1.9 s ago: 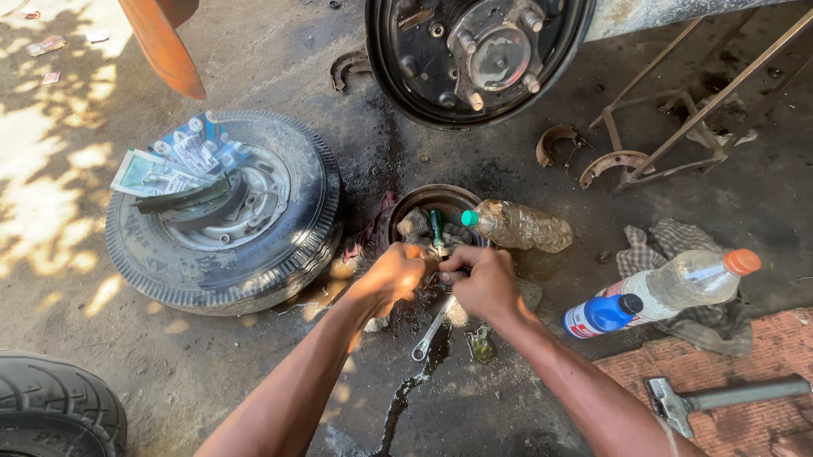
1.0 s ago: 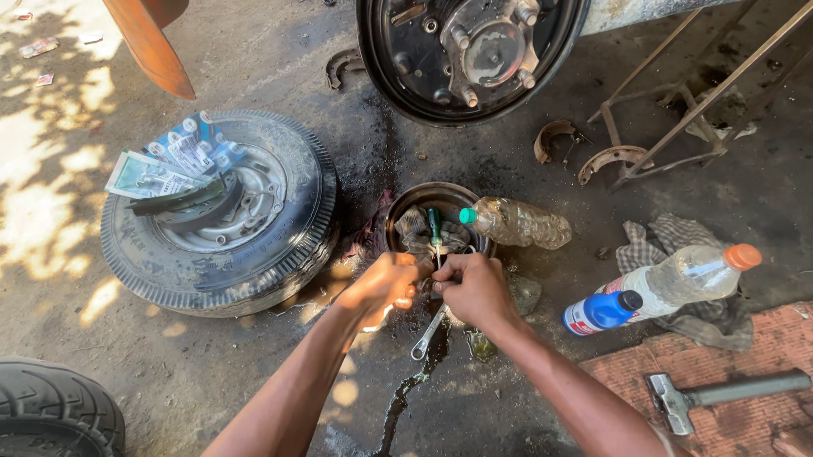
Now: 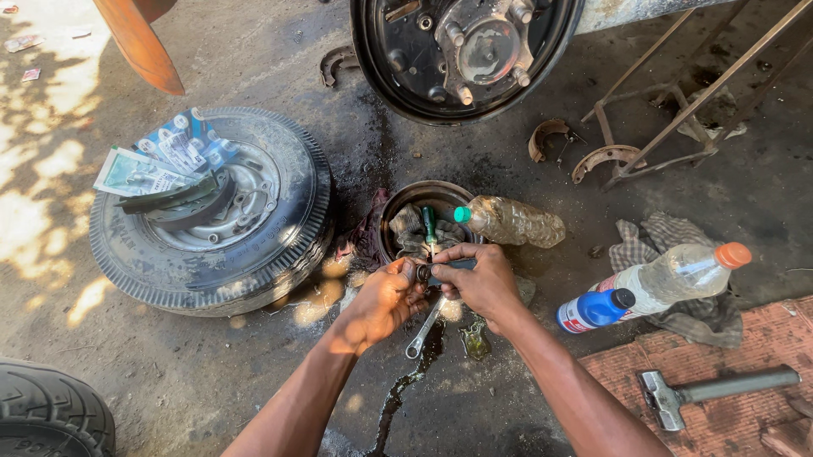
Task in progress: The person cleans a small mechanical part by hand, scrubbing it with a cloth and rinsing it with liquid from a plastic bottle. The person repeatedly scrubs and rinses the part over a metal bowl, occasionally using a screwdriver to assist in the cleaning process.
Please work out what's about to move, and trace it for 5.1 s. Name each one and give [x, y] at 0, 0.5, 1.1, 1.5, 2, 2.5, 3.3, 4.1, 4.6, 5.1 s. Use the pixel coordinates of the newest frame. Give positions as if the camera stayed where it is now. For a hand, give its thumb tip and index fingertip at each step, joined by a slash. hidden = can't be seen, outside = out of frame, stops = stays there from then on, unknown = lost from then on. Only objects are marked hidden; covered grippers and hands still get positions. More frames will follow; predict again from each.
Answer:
small cylindrical metal part: [422, 273] [424, 272] [431, 268] [430, 269] [428, 267] [429, 263] [427, 268] [421, 262] [427, 255] [429, 256]
left hand: [419, 274]/[423, 269] [427, 265]/[433, 264] [424, 263]/[433, 267] [433, 262]/[437, 270] [419, 263]/[425, 263] [418, 254]/[434, 254] [430, 270]/[441, 271] [421, 258]/[428, 264] [427, 257]/[431, 270] [430, 258]/[432, 260]
right hand: [437, 273]/[436, 263] [443, 274]/[439, 268] [457, 272]/[443, 261] [458, 268]/[442, 256] [448, 258]/[444, 247] [445, 263]/[449, 240] [445, 269]/[436, 259] [431, 263]/[432, 262] [442, 269]/[439, 260] [452, 264]/[441, 255]

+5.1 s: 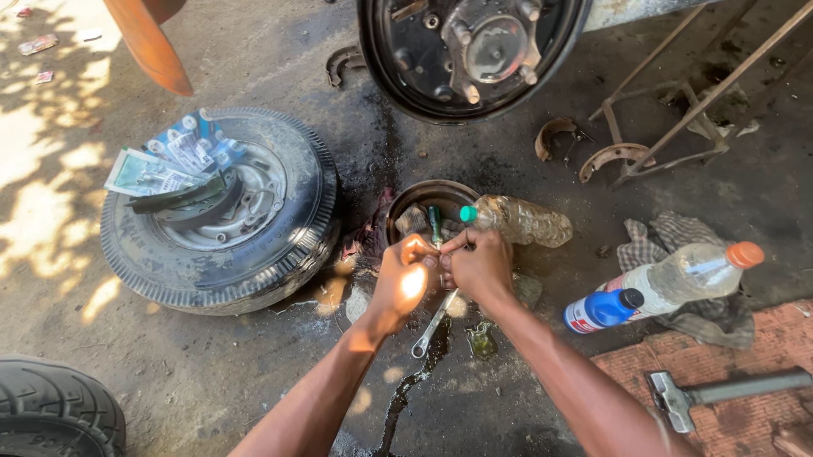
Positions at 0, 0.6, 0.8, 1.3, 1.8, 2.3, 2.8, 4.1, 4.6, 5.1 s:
small cylindrical metal part: [433, 255] [428, 250] [427, 250] [425, 249] [423, 249] [425, 250] [421, 250] [411, 264] stops
dark piece of emery cloth: [460, 250] [450, 259] [446, 263] [448, 263] [453, 253] hidden hidden [464, 257] [453, 266] [443, 269]
left hand: [435, 258]/[436, 260] [423, 249]/[428, 255] [421, 255]/[423, 256] [419, 252]/[430, 252] [421, 247]/[429, 240] [419, 261]/[425, 260] [417, 257]/[434, 249] [403, 262]/[410, 258] [405, 257]/[415, 256] [413, 261]/[424, 269]
right hand: [457, 263]/[446, 255] [445, 254]/[444, 252] [431, 265]/[438, 268] [442, 251]/[435, 262] [446, 251]/[439, 253] [448, 263]/[443, 264] [445, 267]/[438, 267] [443, 255]/[440, 252] [430, 266]/[429, 255] [435, 275]/[424, 267]

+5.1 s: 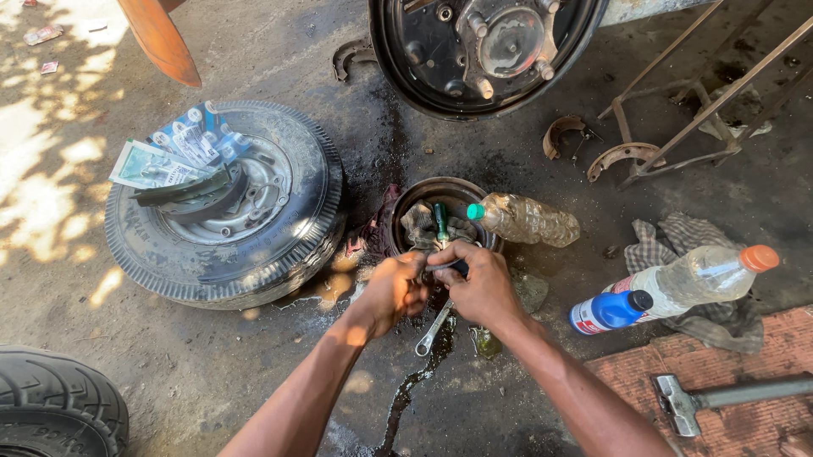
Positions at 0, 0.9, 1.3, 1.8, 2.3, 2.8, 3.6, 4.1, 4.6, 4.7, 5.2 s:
small cylindrical metal part: [423, 267] [429, 256] [430, 262] [435, 264] [434, 255] [439, 256] [419, 255] [433, 258] [436, 258] stops
dark piece of emery cloth: [451, 268] [452, 277] [449, 272] [450, 273] hidden hidden [477, 269] [477, 270] [487, 263] [479, 264] [468, 262]
left hand: [421, 259]/[431, 267] [438, 263]/[435, 259] [438, 267]/[434, 272] [442, 260]/[445, 262] [439, 261]/[437, 262] [446, 259]/[437, 272] [408, 235]/[422, 241] [437, 259]/[441, 257] [445, 275]/[434, 240] [451, 279]/[440, 256] [447, 277]/[442, 254]
right hand: [443, 274]/[432, 265] [452, 283]/[452, 259] [463, 277]/[454, 269] [462, 279]/[454, 277] [454, 278]/[452, 257] [457, 280]/[451, 274] [476, 262]/[476, 261] [473, 267]/[470, 264] [479, 255]/[474, 240] [475, 257]/[467, 247] [456, 252]/[459, 273]

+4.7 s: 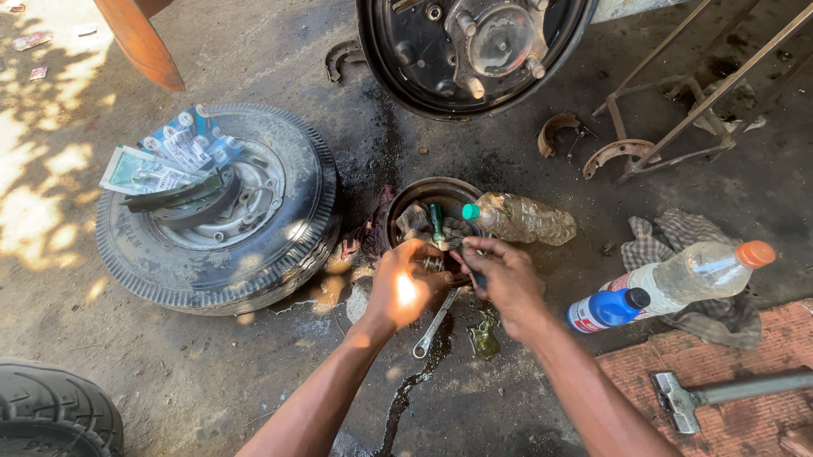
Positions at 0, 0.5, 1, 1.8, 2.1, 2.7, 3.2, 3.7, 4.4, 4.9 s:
dark piece of emery cloth: [474, 264] [463, 262] [452, 257] hidden hidden hidden [460, 236] [457, 251] hidden hidden
left hand: [446, 280]/[434, 257] [441, 278]/[436, 255] [443, 268]/[440, 256] [426, 260]/[422, 248] [437, 268]/[432, 254] [436, 264]/[433, 253] [413, 260]/[413, 247] [430, 269]/[429, 253] [433, 275]/[430, 259] [432, 275]/[430, 260]
right hand: [469, 257]/[462, 247] [450, 252]/[454, 273] [458, 244]/[456, 283] [444, 242]/[447, 253] [454, 247]/[448, 270] [451, 240]/[444, 254] [462, 219]/[475, 223] [445, 241]/[455, 247] [452, 242]/[464, 237] [458, 234]/[469, 233]

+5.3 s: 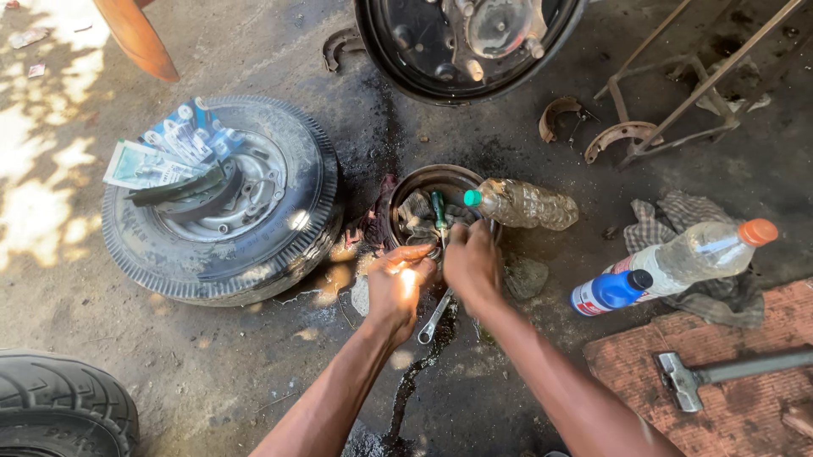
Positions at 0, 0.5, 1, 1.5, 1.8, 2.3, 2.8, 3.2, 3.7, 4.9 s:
left hand: [431, 261]/[431, 247] [431, 260]/[430, 246] [438, 258]/[439, 244] [430, 254]/[436, 244] [428, 263]/[431, 252] [433, 250]/[434, 244] [435, 245]/[436, 241] [439, 238]/[441, 234] [426, 245]/[429, 238] [433, 248]/[435, 244]
right hand: [458, 226]/[459, 239] [455, 227]/[461, 236] [469, 229]/[477, 235] [467, 242]/[471, 250] [460, 242]/[467, 252] [461, 235]/[470, 239] [468, 216]/[479, 218] [467, 218]/[504, 209] [460, 222]/[468, 228] [461, 228]/[460, 251]

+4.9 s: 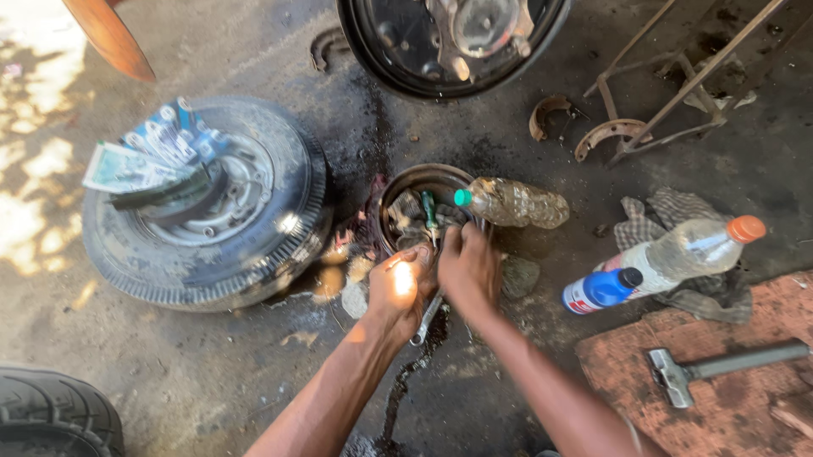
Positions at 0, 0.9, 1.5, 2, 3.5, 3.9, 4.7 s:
dark piece of emery cloth: hidden [446, 247] hidden hidden hidden hidden [467, 235]
right hand: [453, 228]/[452, 251] [461, 221]/[460, 240] [462, 229]/[468, 232] [465, 233]/[465, 245] [458, 238]/[469, 240] [461, 227]/[471, 228] [478, 220]/[480, 232]

